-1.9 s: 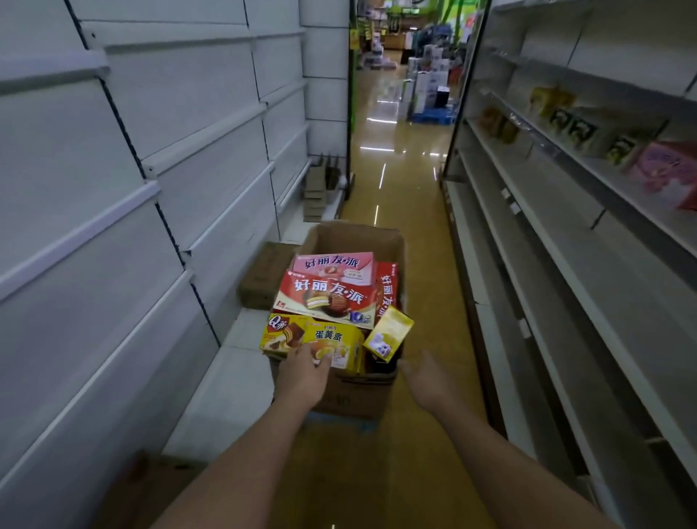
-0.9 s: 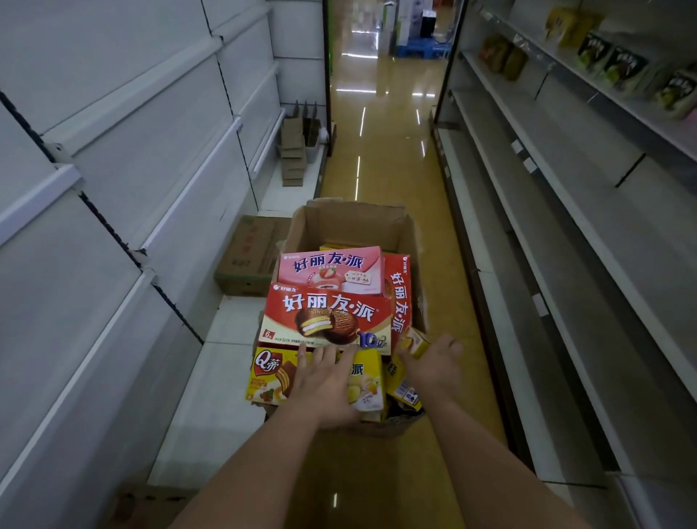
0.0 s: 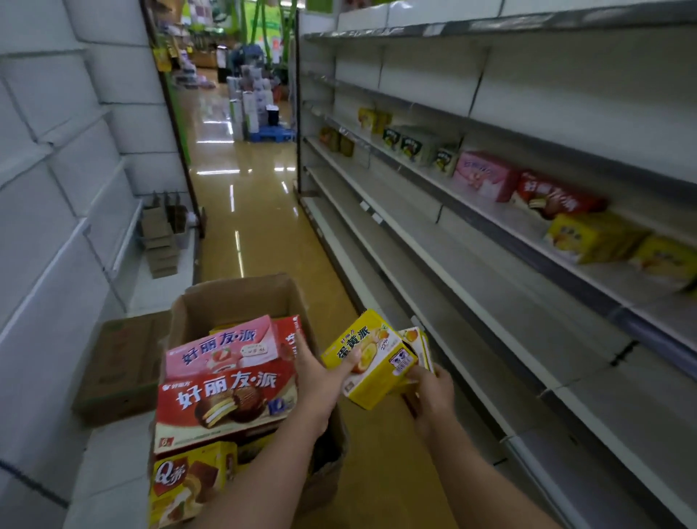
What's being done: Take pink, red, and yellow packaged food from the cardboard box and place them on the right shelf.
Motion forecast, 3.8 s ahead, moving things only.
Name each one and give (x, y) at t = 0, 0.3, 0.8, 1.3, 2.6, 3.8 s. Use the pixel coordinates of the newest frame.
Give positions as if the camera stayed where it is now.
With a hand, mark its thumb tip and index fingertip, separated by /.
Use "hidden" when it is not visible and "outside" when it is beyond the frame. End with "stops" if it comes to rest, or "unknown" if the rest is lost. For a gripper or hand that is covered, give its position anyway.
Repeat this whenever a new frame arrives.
yellow egg-yolk pie box: (368, 358) (438, 348) (576, 347) outside (645, 266) (640, 288)
yellow egg-yolk pie box: (414, 356) (486, 368) (674, 407) outside outside (684, 279)
left hand: (363, 348)/(305, 329) (436, 341)/(442, 353) (597, 350)/(547, 321) outside/(668, 332) (655, 257)/(613, 241) (617, 292)/(624, 280)
right hand: (399, 374)/(415, 364) (493, 366)/(505, 368) outside outside outside (696, 301)/outside

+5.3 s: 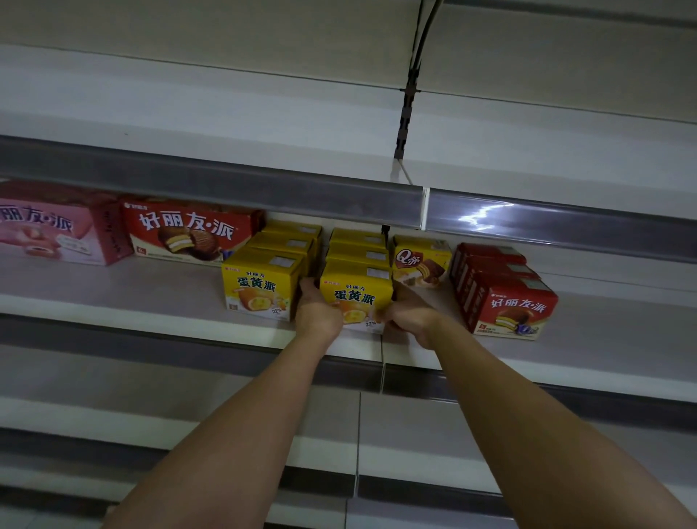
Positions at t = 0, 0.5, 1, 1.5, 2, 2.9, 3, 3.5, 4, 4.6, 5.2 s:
left hand: (337, 309)/(316, 280) (332, 296)/(317, 285) (321, 282)/(306, 292) (250, 426)/(256, 457) unknown
right hand: (376, 319)/(365, 295) (371, 300)/(366, 288) (379, 298)/(380, 314) (350, 354)/(348, 345) outside unknown

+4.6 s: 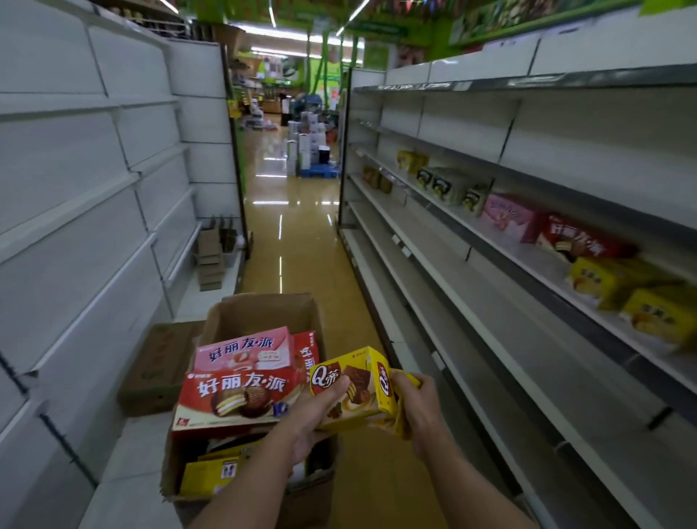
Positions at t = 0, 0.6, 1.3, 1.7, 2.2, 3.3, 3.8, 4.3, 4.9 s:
yellow Q chocolate cake box: (351, 388) (459, 407) (557, 400) (609, 398) hidden outside outside outside outside
yellow Q chocolate cake box: (401, 401) (578, 418) (664, 449) (688, 450) outside outside outside outside outside
left hand: (354, 382)/(344, 380) (454, 390)/(427, 393) (577, 395)/(549, 385) (622, 388)/(612, 401) outside outside outside outside/(681, 337) outside
right hand: (385, 375)/(401, 378) (581, 428)/(569, 423) outside/(652, 429) outside/(691, 435) outside outside outside outside outside

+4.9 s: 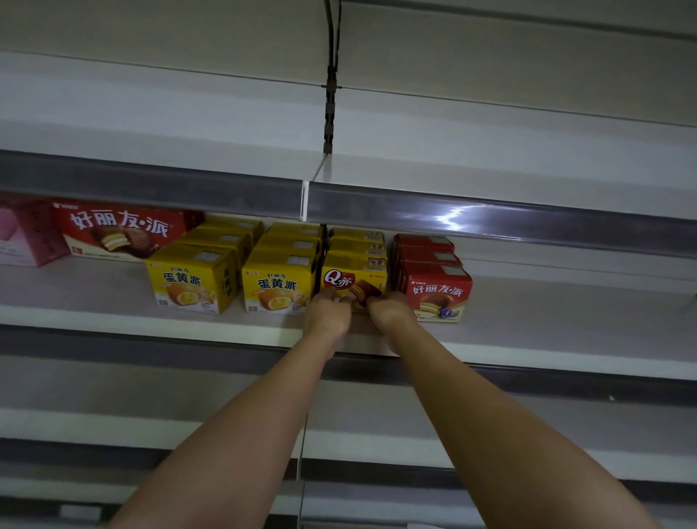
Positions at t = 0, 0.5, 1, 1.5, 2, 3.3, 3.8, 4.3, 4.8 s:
left hand: (347, 294)/(336, 286) (327, 295)/(327, 301) (265, 391)/(246, 408) outside unknown
right hand: (367, 300)/(368, 303) (358, 285)/(363, 296) (328, 336)/(322, 348) outside unknown

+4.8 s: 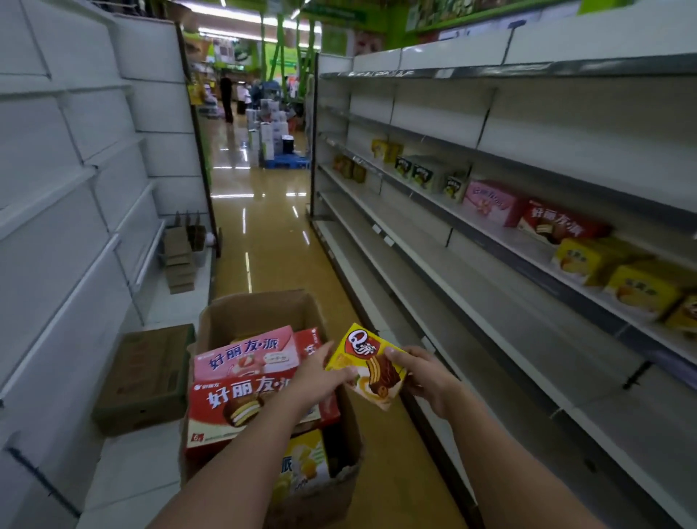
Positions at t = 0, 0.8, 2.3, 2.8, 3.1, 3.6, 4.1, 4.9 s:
yellow Q chocolate cake box: (368, 364) (635, 369) outside outside outside outside stops
large red choco pie box: (240, 406) (240, 406) (240, 406) (240, 406) (240, 406) (240, 406) (240, 406) (257, 403)
left hand: (357, 366)/(337, 343) (610, 369)/(606, 343) (688, 326)/(682, 317) (691, 324)/(691, 316) (674, 305)/(657, 302) (626, 315)/(601, 312) (460, 352)/(443, 352) (236, 394)/(212, 391)
right hand: (384, 351)/(388, 357) (655, 377)/(678, 357) outside (695, 334)/outside outside (691, 332)/outside (530, 355)/(534, 360) (319, 380)/(324, 388)

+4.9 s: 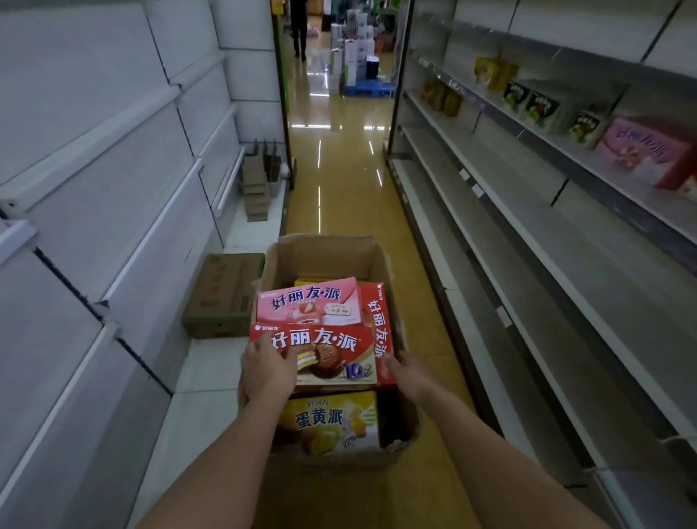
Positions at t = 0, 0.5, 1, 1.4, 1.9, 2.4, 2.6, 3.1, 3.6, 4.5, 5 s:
large red choco pie box: (314, 354) (313, 350) (308, 344) (320, 304) (381, 270) (415, 300) (468, 315) (658, 343) outside outside outside
left hand: (292, 346)/(270, 337) (269, 342)/(251, 352) (268, 325)/(262, 340) (274, 261)/(272, 293) (327, 212)/(337, 254) (366, 231)/(368, 263) (435, 253)/(408, 263) (591, 283)/(557, 281) (639, 265)/(594, 266) (641, 156)/(617, 160) (659, 144)/(641, 147)
right hand: (381, 351)/(385, 357) (348, 345)/(356, 337) (349, 334)/(357, 339) (362, 290)/(365, 306) (447, 250)/(438, 273) (489, 290)/(475, 311) (546, 308)/(529, 332) outside outside outside outside

